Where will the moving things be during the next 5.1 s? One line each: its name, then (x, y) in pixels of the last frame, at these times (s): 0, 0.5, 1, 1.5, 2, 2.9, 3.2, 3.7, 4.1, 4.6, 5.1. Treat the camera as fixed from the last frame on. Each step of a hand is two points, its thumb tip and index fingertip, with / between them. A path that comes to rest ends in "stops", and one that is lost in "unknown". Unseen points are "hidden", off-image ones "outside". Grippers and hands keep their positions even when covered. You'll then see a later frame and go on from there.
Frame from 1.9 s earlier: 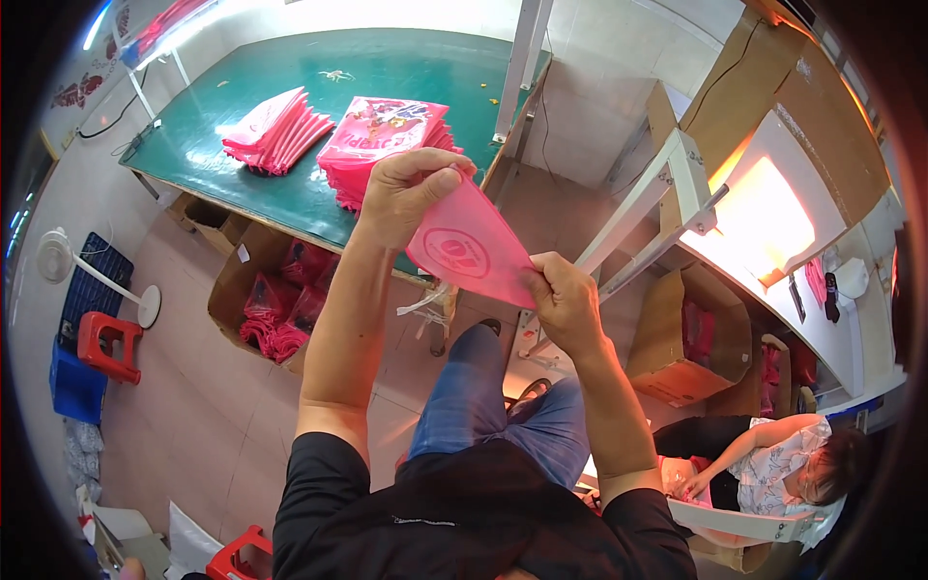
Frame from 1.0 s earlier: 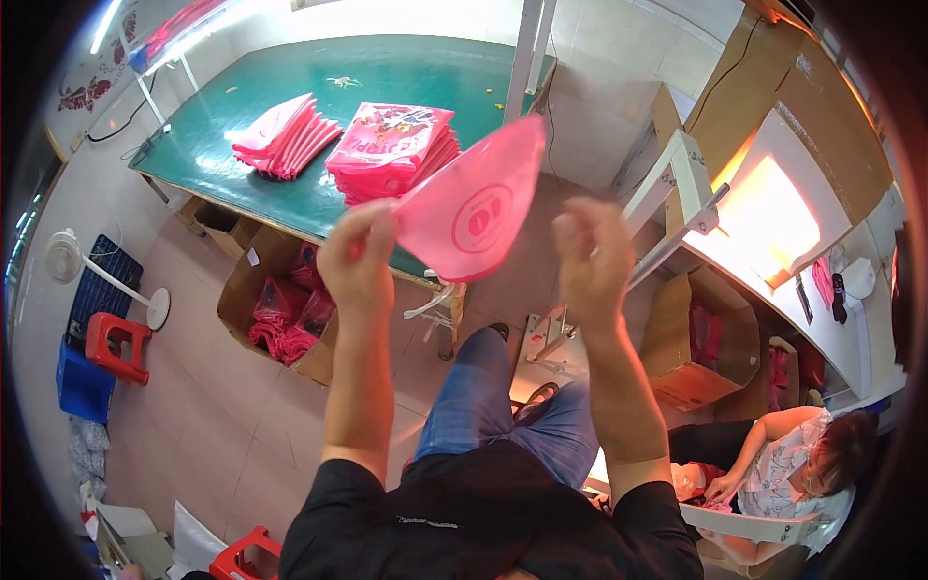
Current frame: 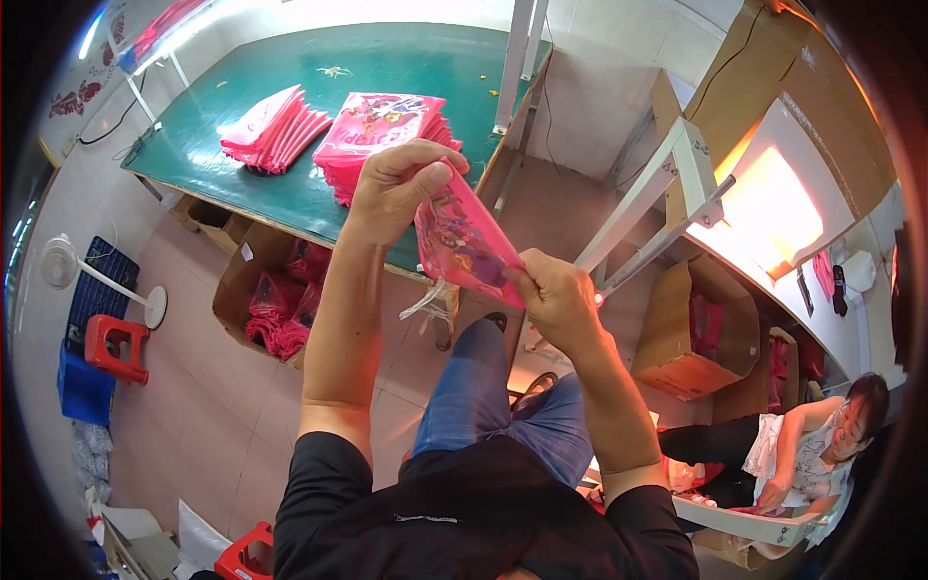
pink Zootopia plastic pouch: (464, 236) (461, 238) (463, 242) (484, 240) (473, 217) (460, 217) (459, 196) (454, 189) (434, 170) (443, 77) (510, 146)
left hand: (446, 169)/(456, 162) (449, 173)/(458, 166) (448, 173)/(458, 166) (439, 161)/(453, 158) (342, 153)/(359, 147) (331, 151)/(337, 137) (333, 147)/(338, 133) (333, 141)/(336, 121) (315, 140)/(306, 119) (300, 73)/(310, 76) (388, 149)/(396, 155)
right hand: (509, 270)/(520, 272) (508, 270)/(519, 271) (510, 271)/(518, 268) (557, 276)/(555, 266) (536, 246)/(546, 219) (546, 194)/(559, 171) (558, 165)/(576, 141) (568, 153)/(584, 127) (568, 142)/(570, 116) (557, 96)/(567, 62) (613, 184)/(608, 168)

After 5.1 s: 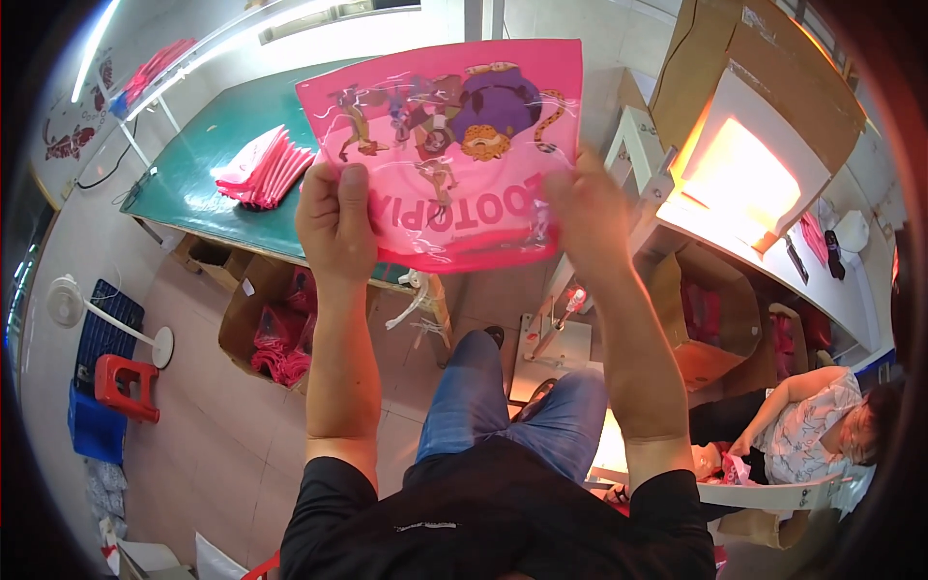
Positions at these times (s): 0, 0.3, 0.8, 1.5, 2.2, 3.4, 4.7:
pink Zootopia plastic pouch: (447, 152) (521, 168) (286, 152) (357, 144) (367, 137) stops
left hand: (354, 168)/(361, 173) (416, 258)/(424, 231) (270, 209)/(260, 195) (329, 163)/(327, 164) (320, 223)/(314, 222) (591, 415)/(592, 405) (625, 350)/(639, 327)
right hand: (546, 171)/(542, 159) (585, 218)/(579, 211) (501, 277)/(494, 258) (529, 342)/(525, 343) (554, 364)/(551, 366) (717, 235)/(719, 240) (693, 364)/(693, 363)

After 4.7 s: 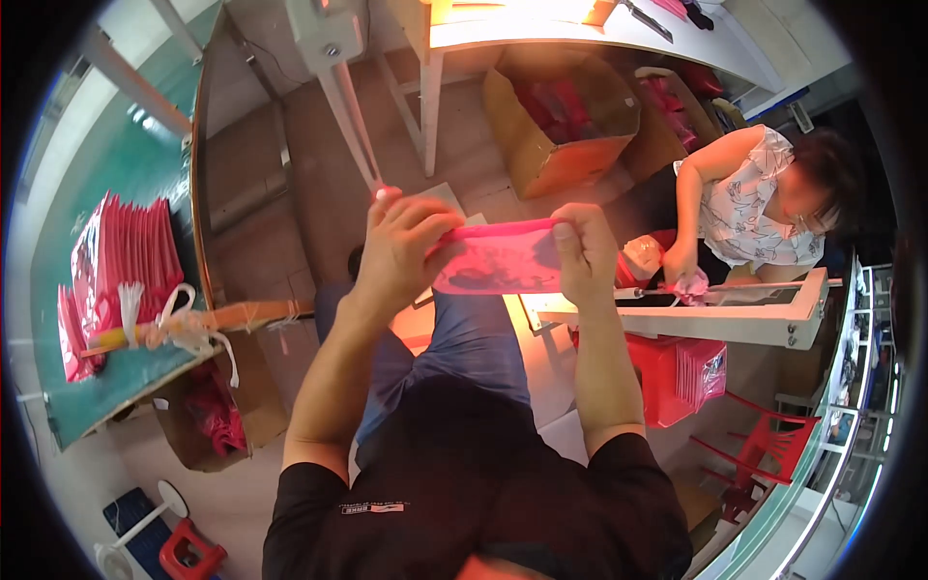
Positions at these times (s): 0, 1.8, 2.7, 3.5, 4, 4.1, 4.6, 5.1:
pink Zootopia plastic pouch: (500, 258) (435, 333) (449, 312) (456, 335) (460, 279) (447, 258) (412, 224) (397, 237)
left hand: (456, 247)/(454, 213) (406, 317)/(406, 306) (412, 330)/(410, 323) (365, 289)/(363, 282) (407, 280)/(419, 266) (390, 257)/(402, 239) (381, 216)/(387, 207) (372, 231)/(363, 229)
right hand: (558, 220)/(559, 214) (428, 322)/(437, 322) (460, 279)/(463, 295) (429, 315)/(405, 283) (452, 236)/(434, 235) (443, 232)/(428, 228) (406, 191)/(399, 195) (399, 218)/(399, 226)

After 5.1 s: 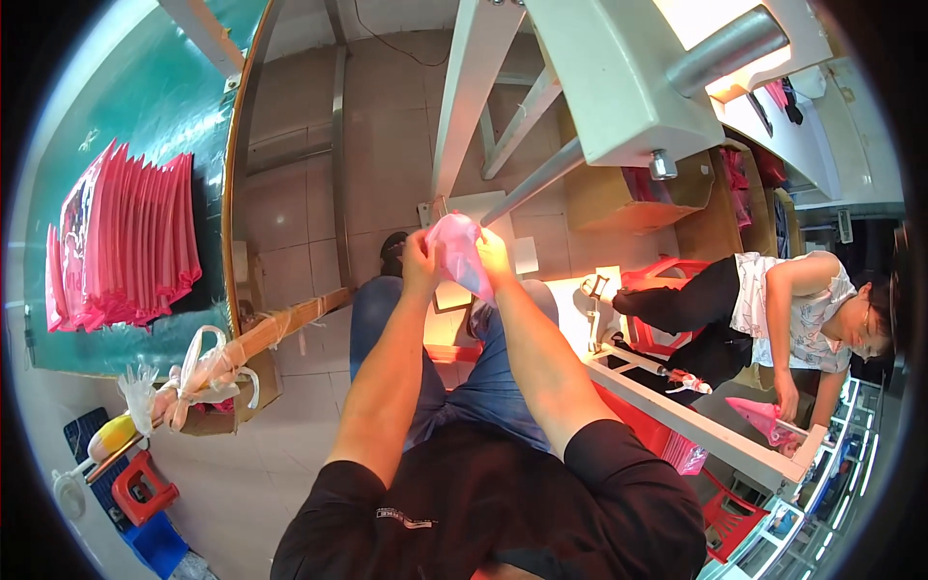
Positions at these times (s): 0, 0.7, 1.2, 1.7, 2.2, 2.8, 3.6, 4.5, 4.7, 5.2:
pink Zootopia plastic pouch: (461, 252) (460, 254) (469, 248) (464, 257) (488, 242) (498, 206) (519, 238) (480, 210) (481, 212) (477, 224)
left hand: (440, 241)/(428, 233) (481, 242)/(463, 251) (482, 245)/(467, 252) (438, 221)/(445, 226) (450, 211)/(462, 208) (447, 153)/(462, 145) (505, 228)/(504, 213) (466, 224)/(437, 209) (458, 224)/(452, 222) (451, 231)/(457, 240)
right hand: (467, 230)/(463, 237) (470, 237)/(473, 247) (477, 222)/(479, 229) (467, 229)/(471, 234) (509, 199)/(491, 204) (555, 121)/(538, 141) (565, 203)/(541, 209) (507, 191)/(497, 195) (512, 194)/(501, 198) (499, 200)/(492, 208)

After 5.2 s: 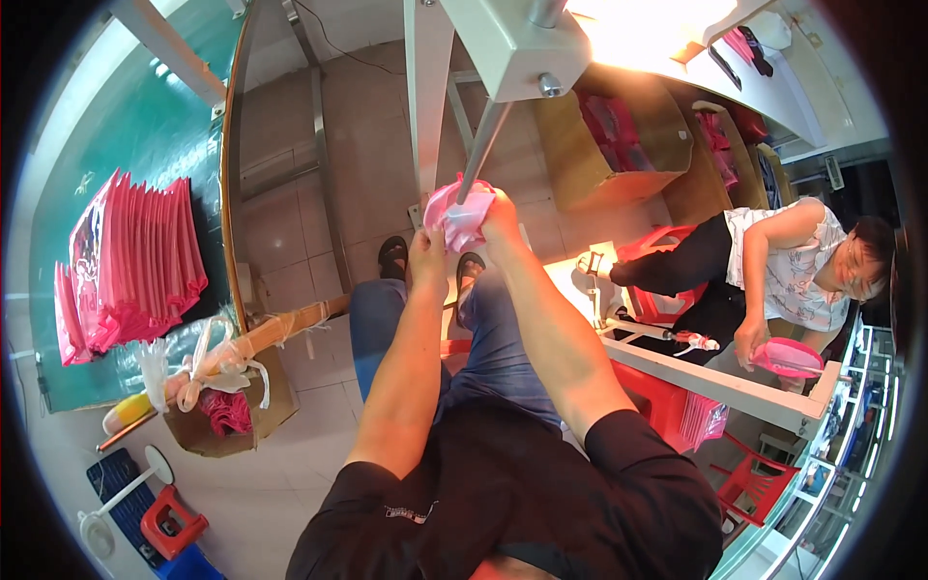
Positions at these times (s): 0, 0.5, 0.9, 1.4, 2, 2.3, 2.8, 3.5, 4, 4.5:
pink Zootopia plastic pouch: (460, 216) (467, 221) (453, 223) (448, 223) (448, 219) (442, 222) (442, 224) (433, 225) (461, 144) (484, 174)
left hand: (437, 226)/(443, 234) (440, 218)/(444, 225) (443, 225)/(443, 224) (452, 223)/(427, 216) (463, 230)/(451, 230) (456, 238)/(443, 233) (444, 230)/(442, 220) (435, 230)/(430, 213) (425, 151)/(436, 146) (441, 207)/(435, 184)
right hand: (477, 190)/(471, 198) (481, 206)/(474, 200) (467, 204)/(462, 200) (474, 210)/(475, 205) (473, 205)/(475, 208) (459, 218)/(467, 214) (461, 226)/(467, 221) (449, 217)/(444, 216) (494, 98)/(476, 110) (525, 133)/(507, 143)

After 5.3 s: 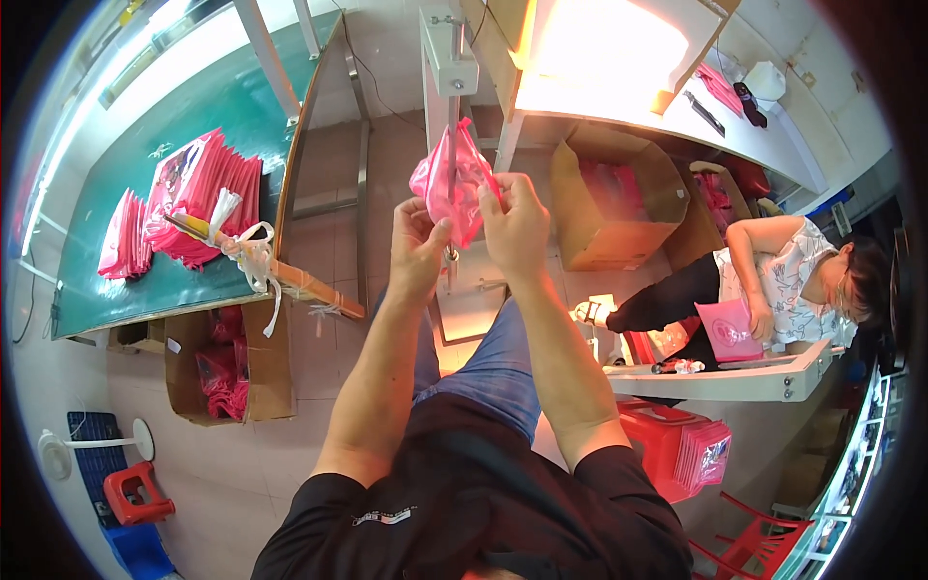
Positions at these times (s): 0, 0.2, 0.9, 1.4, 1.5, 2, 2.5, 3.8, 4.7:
pink Zootopia plastic pouch: (454, 183) (455, 180) (459, 178) (460, 177) (459, 165) (465, 182) (459, 165) (460, 159) (469, 157)
left hand: (445, 212)/(429, 199) (437, 204)/(421, 196) (445, 216)/(432, 213) (420, 157)/(416, 147) (429, 135)/(430, 134) (445, 123)/(444, 127) (431, 115)/(428, 106) (424, 111)/(424, 104) (434, 109)/(424, 107)
right hand: (482, 190)/(497, 183) (491, 191)/(502, 185) (481, 220)/(482, 210) (484, 185)/(488, 179) (481, 147)/(494, 132) (466, 131)/(465, 130) (464, 120)/(459, 110) (457, 113)/(447, 97) (474, 108)/(487, 100)

